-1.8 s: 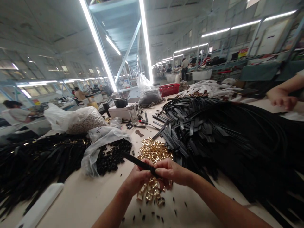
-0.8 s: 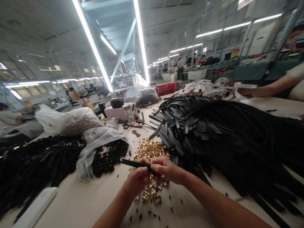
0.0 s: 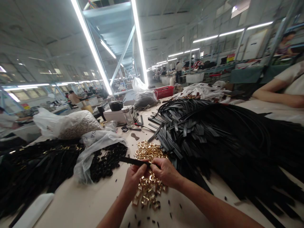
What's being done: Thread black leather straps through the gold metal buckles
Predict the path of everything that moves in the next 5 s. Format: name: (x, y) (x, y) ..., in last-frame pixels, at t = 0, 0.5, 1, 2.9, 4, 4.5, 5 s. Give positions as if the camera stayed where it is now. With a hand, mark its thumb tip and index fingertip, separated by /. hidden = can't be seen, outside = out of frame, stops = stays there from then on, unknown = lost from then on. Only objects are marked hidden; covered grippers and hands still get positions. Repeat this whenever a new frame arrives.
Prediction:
black leather strap with buckle: (136, 162) (136, 163) (138, 160) (88, 148) hidden hidden hidden
short black leather strap: hidden hidden hidden hidden hidden (163, 139) (144, 157)
left hand: (148, 165)/(149, 162) (147, 166)/(147, 163) (148, 166)/(148, 162) (90, 145)/(88, 148) (142, 163)/(138, 154) (145, 165)/(146, 164) (123, 157)/(132, 157)
right hand: (152, 166)/(153, 172) (151, 167)/(152, 173) (149, 164)/(148, 170) (151, 164)/(149, 162) (166, 151)/(164, 151) (172, 139)/(169, 138) (163, 149)/(161, 148)

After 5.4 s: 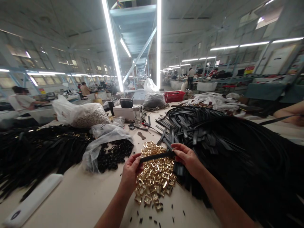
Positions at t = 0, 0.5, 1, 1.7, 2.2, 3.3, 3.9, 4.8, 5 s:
short black leather strap: (156, 156) (165, 163) (156, 171) (159, 168) (168, 173) (161, 171) (159, 170) (160, 174) (158, 174)
left hand: (141, 158)/(140, 155) (165, 181)/(159, 182) (151, 166)/(149, 165) (149, 162)/(148, 163) (166, 183)/(166, 180) (154, 171)/(153, 174) (152, 170)/(152, 172) (156, 174)/(158, 173) (156, 174)/(158, 173)
right hand: (174, 150)/(172, 147) (167, 155)/(163, 159) (158, 175)/(159, 179) (158, 173)/(158, 169) (167, 158)/(163, 156) (160, 173)/(158, 171) (157, 173)/(155, 170) (157, 175)/(160, 178) (156, 176)/(159, 180)

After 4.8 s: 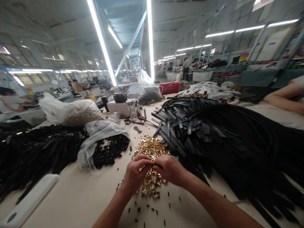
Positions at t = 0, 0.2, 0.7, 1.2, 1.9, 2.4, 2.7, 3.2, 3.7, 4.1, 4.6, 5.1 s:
short black leather strap: (155, 165) (154, 165) (159, 154) (154, 161) (158, 156) (158, 156) (157, 157) (158, 157) (158, 156) (159, 156) (156, 159) (154, 163)
small black keeper loop: hidden hidden hidden hidden hidden hidden hidden hidden hidden (140, 151) (149, 157) hidden
left hand: (151, 165)/(154, 164) (151, 165)/(153, 164) (144, 159)/(150, 171) (150, 160)/(151, 165) (112, 159)/(114, 158) (109, 153)/(111, 151) (107, 154)/(111, 152) (102, 161)/(106, 161) (114, 157)/(111, 158) (139, 151)/(138, 153) (147, 156)/(145, 154) (153, 163)/(151, 161)
right hand: (153, 166)/(157, 168) (152, 167)/(155, 170) (159, 156)/(160, 159) (153, 163)/(149, 161) (159, 156)/(159, 160) (158, 157)/(158, 159) (158, 157)/(157, 159) (157, 157)/(156, 159) (157, 158)/(157, 159) (157, 157)/(157, 158) (155, 159)/(156, 161) (152, 165)/(150, 150)

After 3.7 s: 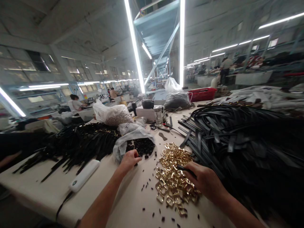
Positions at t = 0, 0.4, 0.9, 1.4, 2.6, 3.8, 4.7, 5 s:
short black leather strap: (187, 170) (188, 169) (184, 171) (182, 175) (196, 172) (184, 168) (186, 165) (182, 170)
small black keeper loop: hidden (166, 159) (176, 167) hidden hidden hidden hidden hidden
left hand: (140, 159)/(138, 159) (166, 158)/(164, 160) (174, 166)/(172, 163) (181, 175)/(178, 172) (157, 163)/(156, 163) (182, 171)/(177, 170) (178, 165)/(175, 164) (175, 162)/(173, 162)
right hand: (186, 171)/(185, 173) (186, 169)/(186, 171) (183, 171)/(184, 174) (180, 177)/(177, 160) (197, 171)/(200, 175) (181, 171)/(180, 170) (186, 168)/(183, 171) (182, 173)/(181, 176)

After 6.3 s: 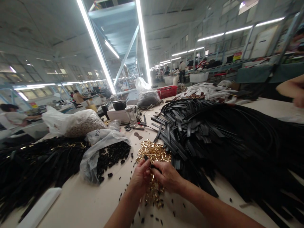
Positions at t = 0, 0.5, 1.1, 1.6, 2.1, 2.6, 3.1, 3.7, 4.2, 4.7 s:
short black leather strap: (151, 164) (149, 162) (149, 162) (148, 161) (147, 161) (150, 162) (154, 162) (152, 165) (162, 157) (155, 146)
small black keeper loop: hidden hidden hidden hidden hidden hidden hidden hidden (159, 162) (154, 151)
gold metal buckle: hidden hidden hidden (150, 162) (152, 163) (154, 163) (156, 162) (153, 165) (156, 168) (154, 163)
left hand: (150, 160)/(148, 161) (153, 162)/(150, 160) (154, 163)/(152, 164) (149, 160)/(148, 159) (152, 161)/(152, 160) (153, 163)/(153, 162) (154, 165)/(157, 160) (151, 165)/(149, 162) (156, 170)/(153, 170) (154, 164)/(154, 162)
right hand: (152, 169)/(151, 173) (152, 166)/(157, 175) (154, 165)/(159, 174) (157, 165)/(160, 171) (157, 164)/(159, 171) (155, 166)/(157, 171) (157, 162)/(161, 168) (156, 160)/(157, 164) (158, 159)/(157, 158) (153, 164)/(149, 161)

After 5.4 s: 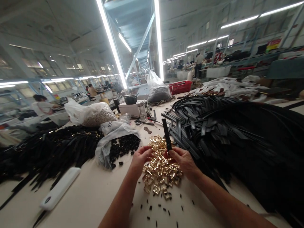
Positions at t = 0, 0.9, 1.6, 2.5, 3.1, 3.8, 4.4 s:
short black leather strap: (167, 135) (164, 138) (162, 141) (159, 143) (156, 147) (156, 146) (159, 147)
small black keeper loop: (168, 142) (167, 144) (164, 147) (161, 149) (161, 153) stops
gold metal buckle: (170, 151) hidden hidden (163, 157) stops
left hand: (153, 150)/(153, 148) (125, 155)/(126, 153) (126, 161)/(127, 160) (159, 154)/(156, 155) (161, 157)/(159, 154) (163, 160)/(161, 156) (163, 159)/(162, 156)
right hand: (169, 150)/(165, 153) (168, 151)/(170, 157) (166, 154)/(168, 160) (165, 158)/(166, 164) stops

